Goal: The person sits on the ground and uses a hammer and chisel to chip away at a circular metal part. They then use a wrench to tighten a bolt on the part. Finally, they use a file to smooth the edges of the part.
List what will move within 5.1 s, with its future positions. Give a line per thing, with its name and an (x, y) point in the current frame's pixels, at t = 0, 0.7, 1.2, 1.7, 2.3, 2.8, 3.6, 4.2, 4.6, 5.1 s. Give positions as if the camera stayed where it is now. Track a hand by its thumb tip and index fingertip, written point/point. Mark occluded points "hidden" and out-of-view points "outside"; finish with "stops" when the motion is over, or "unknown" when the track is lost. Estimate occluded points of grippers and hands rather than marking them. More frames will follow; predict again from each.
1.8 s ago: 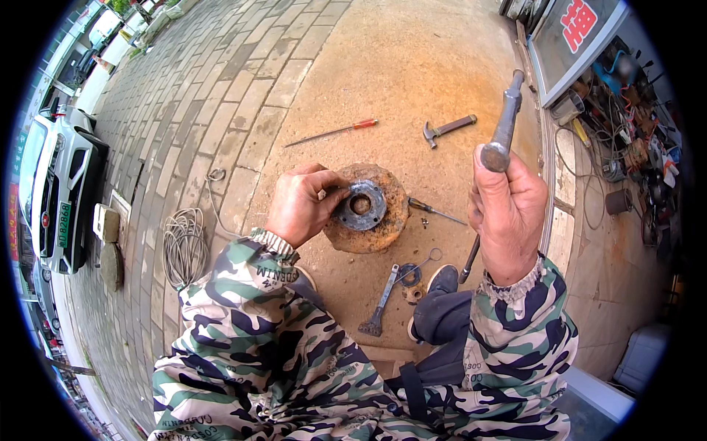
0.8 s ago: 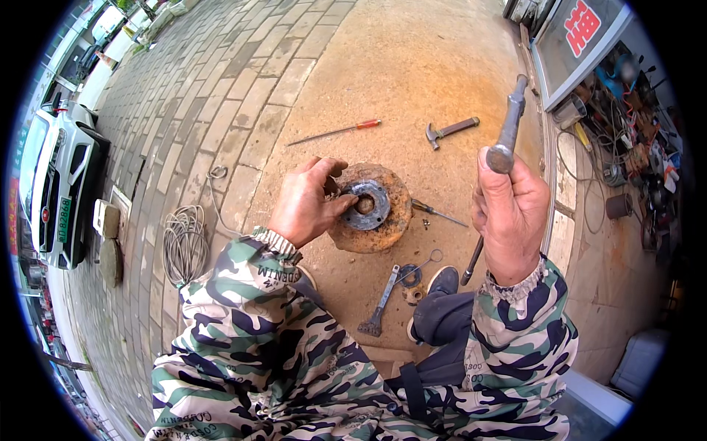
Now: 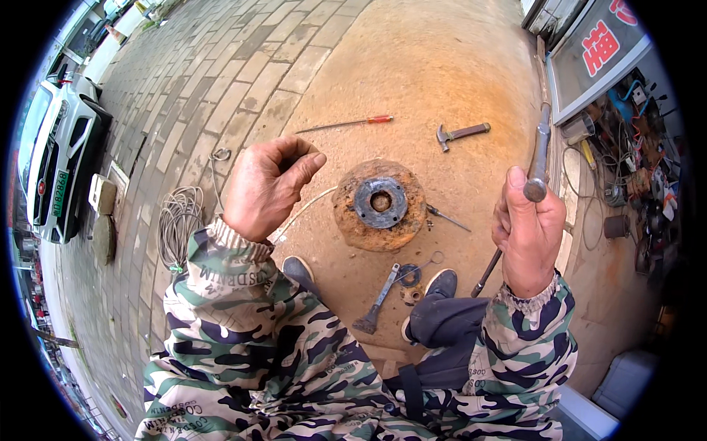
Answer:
T-handle socket wrench: (539, 160) (445, 265) (450, 253) (428, 255) stops
metal scraper: (379, 303) (379, 303) (379, 303) (378, 305) (389, 312) (409, 296) (377, 290) (324, 274) (363, 283) (309, 276)
small hex bolt: hidden hidden hidden hidden hidden hidden (235, 175) (233, 174) (228, 184) (215, 194)
left hand: (323, 161)/(314, 161) (267, 128)/(273, 140) (202, 172)/(220, 152) (230, 172)/(238, 158) (247, 167)/(260, 157) (241, 168)/(254, 159) (244, 174)/(258, 165) (242, 177)/(257, 167) (225, 193)/(242, 178) (225, 200)/(241, 183)
right hand: (513, 167)/(511, 205) (512, 200)/(501, 218) (454, 255)/(452, 251) (386, 287)/(387, 285) (447, 322)/(439, 305) (472, 329)/(473, 307) (438, 318)/(438, 293) (391, 308)/(388, 285) (409, 328)/(417, 306) (356, 314)/(362, 286)

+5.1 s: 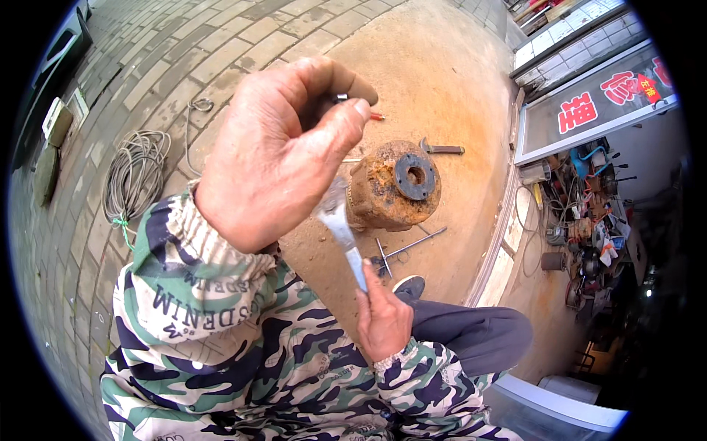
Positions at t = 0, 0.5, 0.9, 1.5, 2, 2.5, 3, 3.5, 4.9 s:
metal scraper: (346, 238) (380, 248) (374, 279) (364, 288) (358, 293) (379, 278) (328, 300) (304, 279) (304, 279)
small hex bolt: (340, 98) (324, 93) (318, 92) (312, 88) (307, 85) (357, 105) (407, 147) (403, 189) (411, 182)
left hand: (378, 106)/(373, 102) (363, 100)/(364, 96) (371, 95)/(373, 89) (353, 91)/(361, 84) (351, 95)/(357, 90) (365, 113)/(365, 108) (389, 161)/(390, 146) (381, 199)/(383, 188) (366, 252)/(365, 247)
right hand: (361, 293)/(373, 263) (394, 306)/(405, 283) (386, 296)/(395, 269) (366, 318)/(372, 307) (387, 336)/(392, 319) (405, 326)/(411, 303) (363, 321)/(365, 309) (463, 204)/(465, 195) (417, 195)/(413, 184)

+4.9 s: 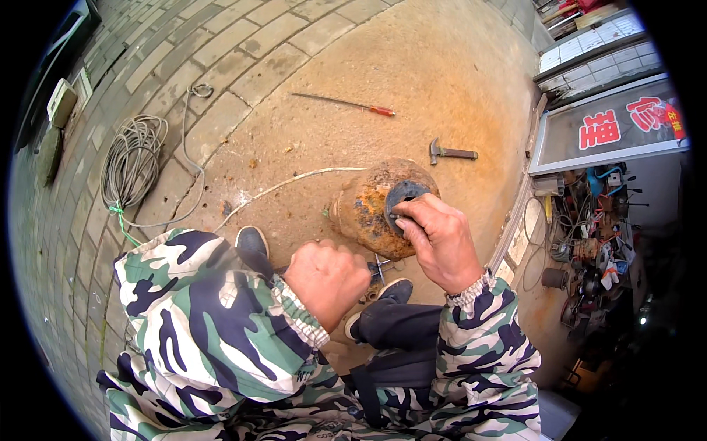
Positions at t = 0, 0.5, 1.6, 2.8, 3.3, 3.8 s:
small hex bolt: (394, 216) (387, 217) hidden hidden (411, 216) (411, 216)
right hand: (404, 223)/(400, 210) (406, 227)/(398, 213) (391, 219)/(403, 222) (387, 216)/(404, 218) (441, 180)/(449, 203) (415, 218)/(421, 202)

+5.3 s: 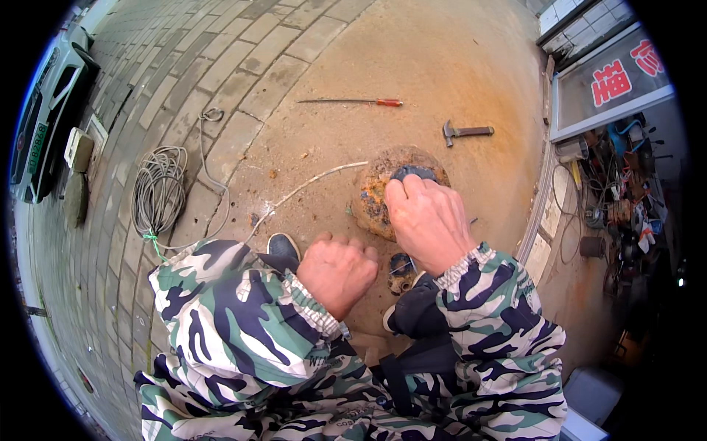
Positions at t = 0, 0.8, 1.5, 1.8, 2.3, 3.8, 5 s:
T-handle socket wrench: hidden (433, 238) (554, 213) (631, 274) (545, 168) (552, 161) (546, 162)
left hand: (354, 272)/(353, 265) (346, 260)/(342, 243) (403, 211)/(399, 163) (453, 210)/(445, 191) (431, 199)/(425, 187) (431, 200)/(432, 191) (440, 200)/(431, 193)
right hand: (391, 206)/(398, 204) (400, 259)/(402, 258) (571, 183)/(579, 189) (641, 173)/(659, 166) (615, 180)/(639, 137) (640, 156)/(639, 102) (636, 138)/(619, 85)

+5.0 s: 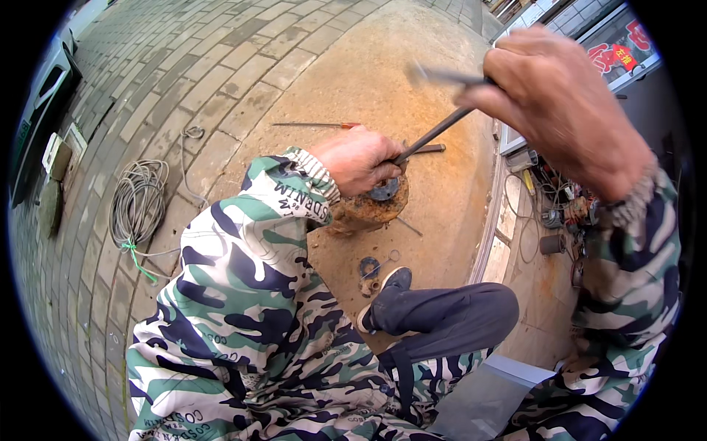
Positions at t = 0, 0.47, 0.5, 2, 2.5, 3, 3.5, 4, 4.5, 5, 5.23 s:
T-handle socket wrench: (451, 119) (439, 109) (436, 108) (444, 105) (433, 95) (434, 102) (422, 110) (447, 103) (421, 101) (407, 92) (429, 91)
left hand: (392, 175)/(386, 172) (376, 175)/(373, 173) (373, 175)/(371, 172) (392, 171)/(387, 171) (377, 170)/(370, 170) (375, 172)/(367, 170) (377, 172)/(372, 171) (385, 171)/(383, 169) (369, 168)/(367, 166) (368, 164)/(364, 163) (375, 167)/(371, 165)
right hand: (494, 87)/(485, 67) (464, 71)/(442, 37) (461, 73)/(439, 41) (468, 70)/(511, 76) (492, 86)/(458, 54) (462, 77)/(433, 34) (467, 70)/(482, 55) (493, 115)/(497, 105) (432, 66)/(467, 83) (406, 69)/(441, 94) (480, 92)/(468, 81)

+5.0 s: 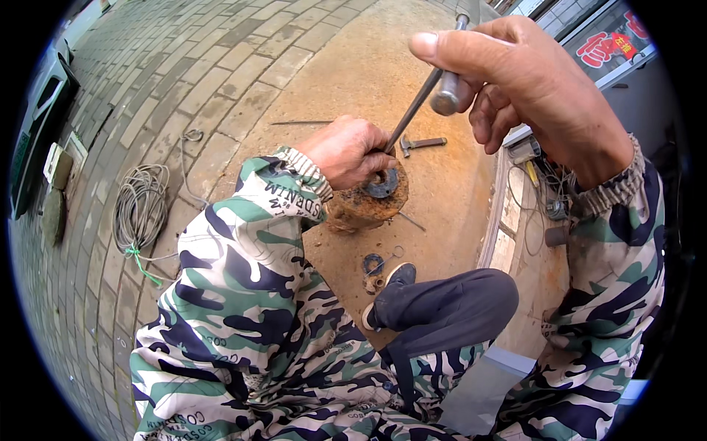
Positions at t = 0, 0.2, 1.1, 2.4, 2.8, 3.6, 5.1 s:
T-handle socket wrench: (428, 88) (450, 88) (433, 93) (407, 104) (423, 104) (436, 102) (429, 97)
left hand: (388, 162)/(384, 160) (396, 165)/(391, 163) (398, 163)/(396, 163) (383, 170)/(388, 166) (401, 165)/(391, 165) (402, 162)/(391, 157) (404, 159)/(400, 157)
right hand: (424, 64)/(461, 91) (502, 89)/(489, 77) (437, 91)/(501, 63) (485, 61)/(440, 75) (472, 87)/(464, 55) (488, 56)/(452, 68) (461, 75)/(463, 48)

